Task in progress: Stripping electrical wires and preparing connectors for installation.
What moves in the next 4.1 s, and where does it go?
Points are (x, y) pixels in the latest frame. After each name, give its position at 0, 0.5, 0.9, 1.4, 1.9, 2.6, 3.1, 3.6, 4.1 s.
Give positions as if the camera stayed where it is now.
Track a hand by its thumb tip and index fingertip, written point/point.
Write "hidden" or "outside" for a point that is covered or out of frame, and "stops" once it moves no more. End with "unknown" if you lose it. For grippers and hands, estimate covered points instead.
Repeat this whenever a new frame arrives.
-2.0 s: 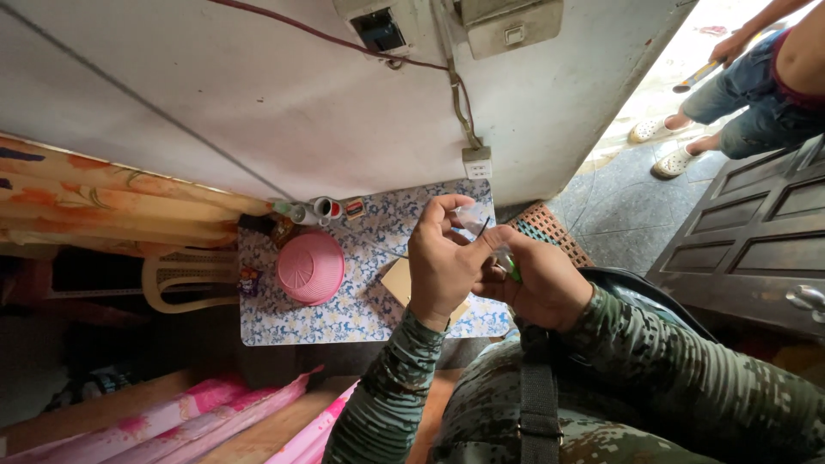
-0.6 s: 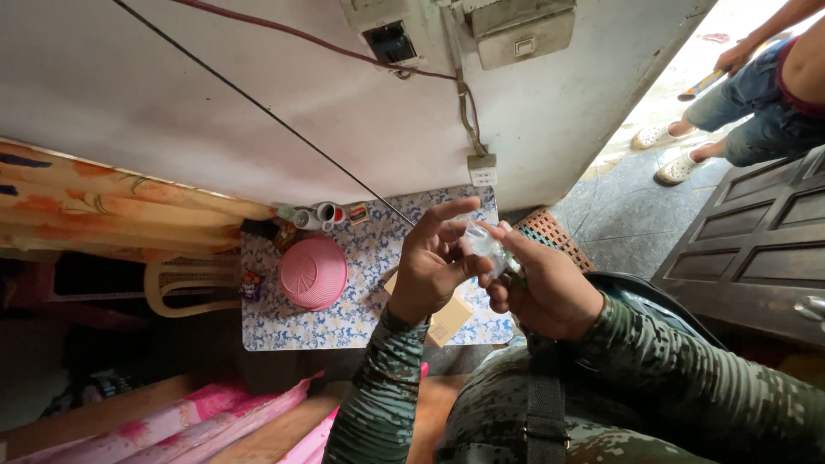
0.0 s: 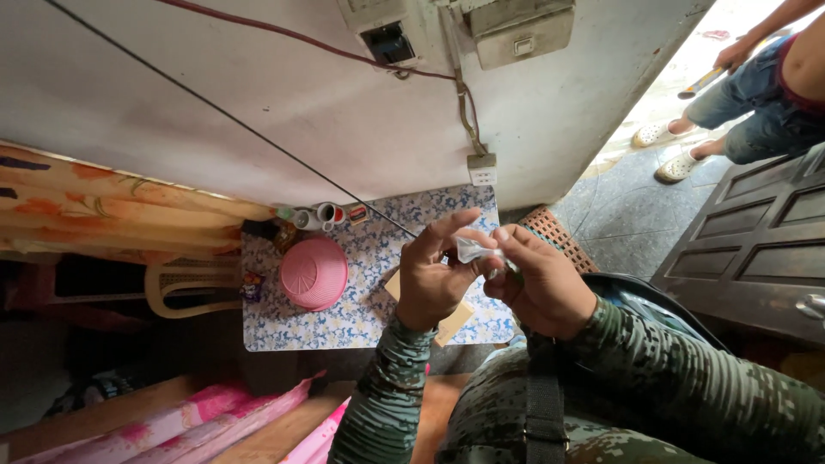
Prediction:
thin black cable: (271, 143) (277, 141) (263, 141) (251, 140) (259, 138) (247, 139) (269, 142) (276, 143) (265, 145)
small clear plastic packet: (476, 250) (479, 252) (469, 244) (470, 235) (461, 239) (459, 238) (449, 238) stops
green cable connector: (513, 265) (515, 263) (514, 260) (512, 257) (511, 236) (512, 271) (506, 244) stops
left hand: (498, 267)/(476, 209) (493, 268)/(471, 211) (479, 249)/(454, 202) (480, 245)/(449, 203) (473, 243)/(451, 203) (472, 235)/(448, 211) (466, 236)/(446, 220) stops
right hand: (510, 228)/(493, 241) (516, 224)/(498, 240) (512, 228)/(506, 236) (514, 224)/(493, 233) (504, 231)/(501, 235) (505, 234)/(493, 244) (499, 238)/(492, 249) (493, 247)/(488, 239) (488, 244)/(481, 234)

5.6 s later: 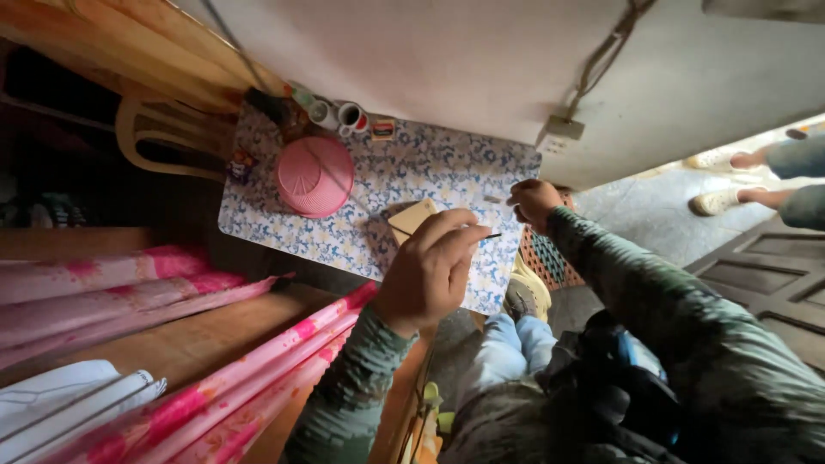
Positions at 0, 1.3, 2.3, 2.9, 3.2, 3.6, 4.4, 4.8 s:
thin black cable: (299, 131) (267, 144) (301, 119) (410, 179) (413, 145) (419, 148) (483, 14) (483, 14)
green cable connector: hidden (527, 202) (729, 295) hidden hidden hidden outside (744, 389)
left hand: (468, 248)/(483, 228) (497, 208)/(496, 186) (539, 243)/(536, 231) (607, 275)/(609, 270) (544, 239)/(539, 240) (538, 244)/(532, 242) (597, 371)/(601, 364) (669, 351)/(679, 348)
right hand: (510, 196)/(509, 192) (525, 202)/(515, 203) (731, 275)/(700, 276) (752, 439)/(753, 431) (772, 459)/(767, 446) outside/(757, 459) outside/(824, 421) (669, 439)/(681, 434)

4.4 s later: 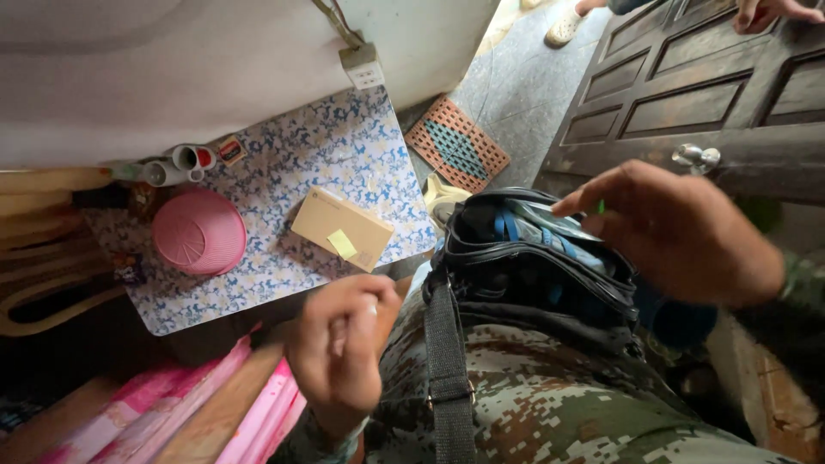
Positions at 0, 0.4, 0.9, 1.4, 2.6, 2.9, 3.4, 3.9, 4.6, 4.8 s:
green cable connector: (601, 208) (509, 231) (396, 259) (455, 197) hidden hidden hidden hidden hidden hidden
left hand: (365, 307)/(365, 300) (425, 245)/(439, 235) (395, 227)/(413, 236) (507, 197)/(456, 209) (522, 197)/(504, 186) (533, 199)/(511, 194) (525, 195)/(505, 188) (517, 190)/(499, 185) (512, 200)/(496, 195) (509, 203)/(491, 200)
right hand: (596, 232)/(584, 211) (440, 324)/(428, 319) (570, 267)/(569, 256) (517, 260)/(497, 210) (571, 330)/(564, 297) (612, 388)/(578, 347) (531, 295)/(544, 290) (527, 245)/(534, 241) (520, 236)/(496, 234) (500, 234)/(494, 247)

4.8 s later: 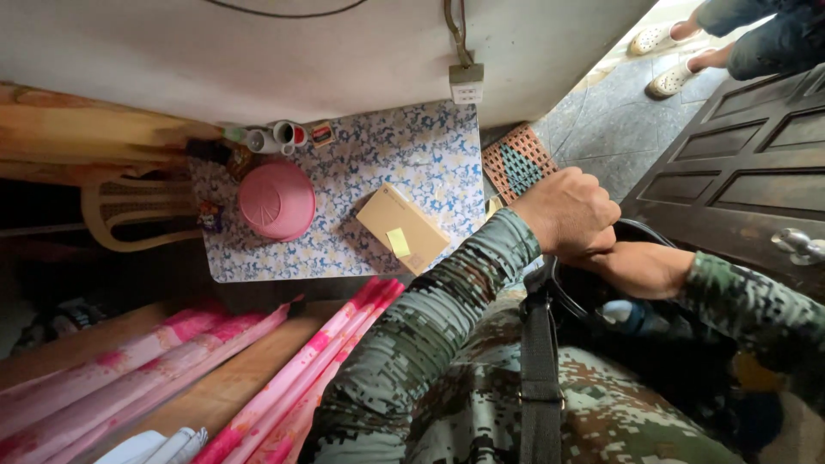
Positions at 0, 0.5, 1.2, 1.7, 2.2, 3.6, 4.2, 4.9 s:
thin black cable: (290, 15) (290, 15) (290, 15) (290, 15) (290, 15) (101, 169) (218, 62) (193, 113)
gray plastic wire stripper: hidden hidden (655, 231) (489, 208) (404, 241) (233, 283) (226, 238) (202, 235)
left hand: (606, 233)/(587, 227) (610, 230)/(593, 225) (604, 214)/(587, 232) (490, 231)/(471, 190) (404, 246)/(399, 228) (194, 314)/(200, 263) (220, 269)/(244, 217) (209, 254)/(230, 212)
right hand: (579, 262)/(567, 274) (589, 293)/(592, 270) (700, 218)/(697, 192) (522, 189)/(524, 186) (430, 218)/(430, 223) (264, 232)/(259, 214) (272, 250)/(288, 250) (326, 259)/(339, 258)

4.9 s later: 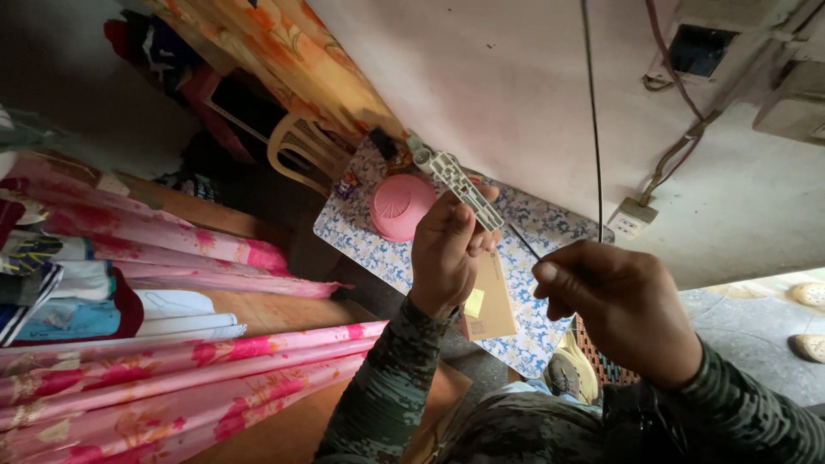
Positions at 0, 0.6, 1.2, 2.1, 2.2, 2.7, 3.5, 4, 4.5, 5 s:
thin black cable: (596, 135) (592, 139) (593, 138) (594, 128) (602, 128) (429, 90) (551, 47) (505, 22) (512, 99) (512, 103)
gray plastic wire stripper: (465, 192) (475, 190) (479, 194) (495, 191) (496, 188) (545, 210) (550, 197) (586, 186) (594, 198) (597, 198)
left hand: (463, 206)/(490, 191) (473, 208)/(499, 194) (476, 211)/(503, 194) (513, 224)/(527, 214) (513, 222)/(527, 215) (540, 233)/(541, 224) (534, 231)/(553, 229) (548, 232)/(547, 227) (567, 230)/(565, 228) (576, 228)/(569, 233)
right hand: (544, 269)/(540, 275) (545, 273)/(543, 292) (536, 264)/(532, 277) (527, 251)/(524, 260) (525, 254)/(522, 260) (590, 163)/(548, 189) (543, 224)/(568, 214) (591, 209)/(591, 200) (637, 187)/(595, 190) (639, 181)/(592, 193)

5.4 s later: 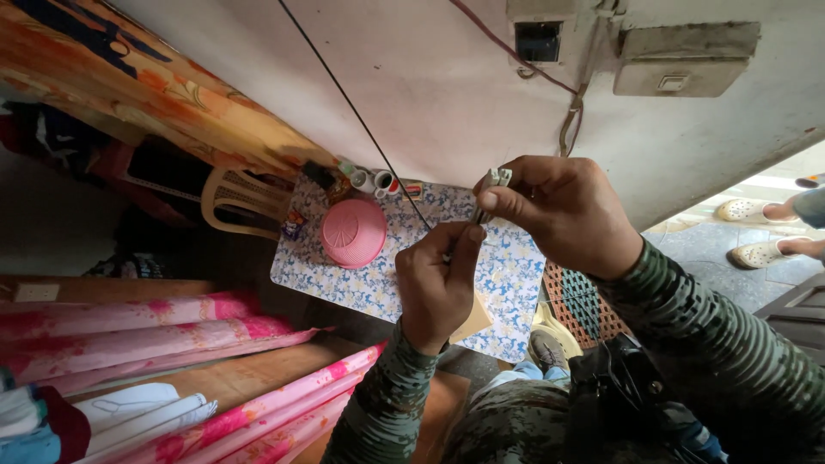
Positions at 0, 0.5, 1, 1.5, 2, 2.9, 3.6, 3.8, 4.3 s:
thin black cable: (362, 124) (378, 122) (375, 123) (470, 168) (463, 159) (516, 133) (458, 152) (472, 145) (415, 145)
green cable connector: hidden hidden hidden hidden hidden (429, 261) (462, 267) (465, 270) (439, 267)
gray plastic wire stripper: (491, 191) (550, 134) (563, 185) (512, 232) (516, 259) (543, 236) (493, 245) (495, 246) (512, 218)
left hand: (477, 226)/(476, 232) (484, 241)/(484, 242) (479, 235)/(485, 234) (447, 244)/(464, 246) (422, 239)/(437, 228) (417, 236)/(429, 217) (437, 238)/(465, 208) (439, 239)/(468, 209) (470, 237)/(467, 215)
right hand: (484, 200)/(481, 198) (623, 135)/(580, 115) (562, 200)/(546, 161) (481, 238)/(479, 231) (488, 275)/(482, 259) (513, 245)/(511, 233) (467, 256)/(453, 235) (471, 254)/(463, 232) (472, 229)/(467, 222)

